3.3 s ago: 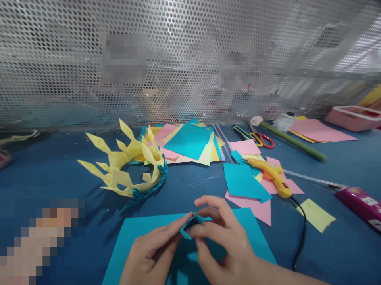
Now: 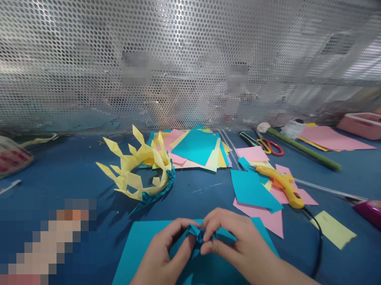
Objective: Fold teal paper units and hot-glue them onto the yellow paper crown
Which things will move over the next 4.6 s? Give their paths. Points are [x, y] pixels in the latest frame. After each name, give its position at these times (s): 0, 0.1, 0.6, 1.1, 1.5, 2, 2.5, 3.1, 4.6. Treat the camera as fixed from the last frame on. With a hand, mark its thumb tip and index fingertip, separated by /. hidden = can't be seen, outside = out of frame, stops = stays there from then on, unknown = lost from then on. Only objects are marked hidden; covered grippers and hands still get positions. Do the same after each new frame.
folded teal paper unit: [197, 234] [197, 237] [196, 239] [190, 247] [189, 241] [192, 239] [196, 238] [196, 237] [187, 230]
left hand: [196, 233]/[200, 234] [198, 237]/[200, 241] [201, 237]/[195, 247] [205, 254]/[196, 244] [202, 244]/[195, 250] [204, 247]/[201, 254] [203, 247]/[206, 236] [201, 247]/[204, 234] [186, 224]/[171, 195]
right hand: [199, 245]/[204, 245] [197, 249]/[206, 249] [202, 249]/[209, 251] [202, 242]/[214, 243] [201, 247]/[206, 235] [208, 239]/[195, 236] [207, 241]/[194, 230] [203, 238]/[193, 235] [202, 248]/[194, 240]

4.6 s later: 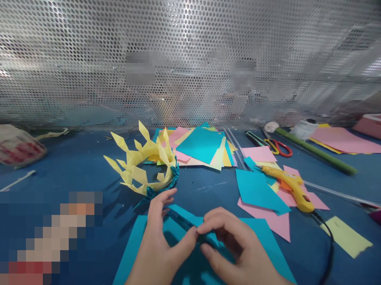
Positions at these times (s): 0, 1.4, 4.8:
folded teal paper unit: [190, 226] [201, 221] hidden
left hand: [190, 220]/[175, 191] [207, 227]/[203, 231] unknown
right hand: [206, 245]/[198, 236] [203, 232]/[201, 221] unknown

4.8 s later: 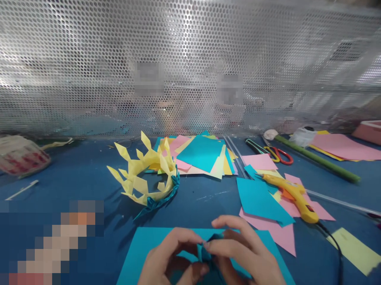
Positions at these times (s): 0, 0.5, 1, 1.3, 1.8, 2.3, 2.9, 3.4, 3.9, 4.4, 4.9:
folded teal paper unit: hidden [205, 251] [208, 242] [206, 239] [198, 237] [188, 241] [194, 249] [196, 246] [195, 258] [197, 253] [198, 252]

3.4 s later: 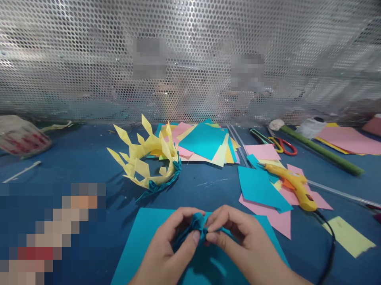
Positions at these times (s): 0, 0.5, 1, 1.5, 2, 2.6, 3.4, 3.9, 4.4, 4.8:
folded teal paper unit: [197, 226] [196, 237] [197, 233] [198, 232] [204, 235] [200, 232] [207, 236] [201, 233] [200, 244] [200, 237]
left hand: [196, 229]/[202, 217] [198, 246]/[205, 226] [201, 236]/[202, 218] [205, 237]/[201, 218] [211, 240]/[205, 225] [206, 241]/[206, 227] [209, 247]/[204, 249] [207, 237]/[194, 237] [207, 245]/[200, 242] [213, 254]/[194, 217]
right hand: [205, 232]/[211, 237] [215, 253]/[207, 258] [212, 234]/[210, 241] [207, 232]/[215, 237] [212, 234]/[204, 234] [212, 232]/[204, 223] [211, 239]/[213, 240] [208, 230]/[206, 224] [208, 240]/[206, 222] [218, 218]/[237, 222]

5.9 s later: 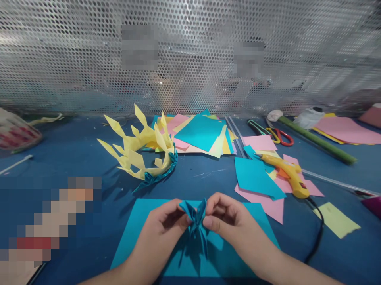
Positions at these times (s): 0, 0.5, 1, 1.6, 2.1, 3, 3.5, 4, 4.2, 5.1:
folded teal paper unit: [196, 219] [200, 220] [193, 212] [196, 218] [199, 214] [187, 204] [186, 203] [184, 203] [184, 202] [192, 212]
yellow hot glue gun: [286, 170] [286, 170] [286, 170] [286, 170] [286, 170] [280, 166] [278, 164] [280, 149] [289, 144] [256, 190]
left hand: [197, 214]/[192, 224] [204, 223]/[200, 209] [199, 210]/[188, 219] [202, 225]/[186, 227] [205, 225]/[200, 205] [190, 205]/[186, 198] [188, 204]/[192, 196] [189, 205]/[190, 198] [187, 201]/[190, 199] [196, 209]/[199, 207]
right hand: [201, 219]/[210, 215] [198, 217]/[206, 218] [203, 215]/[193, 218] [200, 218]/[205, 217] [205, 205]/[210, 209] unknown

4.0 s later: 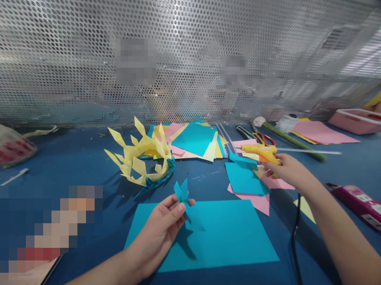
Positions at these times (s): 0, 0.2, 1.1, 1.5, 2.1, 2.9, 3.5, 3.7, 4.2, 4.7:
folded teal paper unit: [184, 200] [184, 199] [191, 207] stops
yellow hot glue gun: [263, 151] [268, 146] [241, 184] [235, 193] [236, 198] [239, 187] [236, 196] [235, 197] [236, 192] [233, 187]
left hand: [189, 200]/[189, 197] [187, 198]/[189, 198] [194, 204]/[197, 204] [194, 204]/[198, 203] [194, 203]/[198, 201] [195, 203]/[198, 201] [194, 204]/[198, 198] [194, 205]/[198, 197] [195, 203]/[198, 200] [194, 203]/[198, 201]
right hand: [261, 159]/[263, 163] [261, 157]/[269, 161] [239, 185]/[242, 182] [232, 187]/[233, 187] [234, 187]/[235, 192] [237, 180]/[239, 182] [237, 185]/[237, 191] [236, 187]/[237, 191] [236, 184]/[237, 187] [234, 182]/[234, 184]

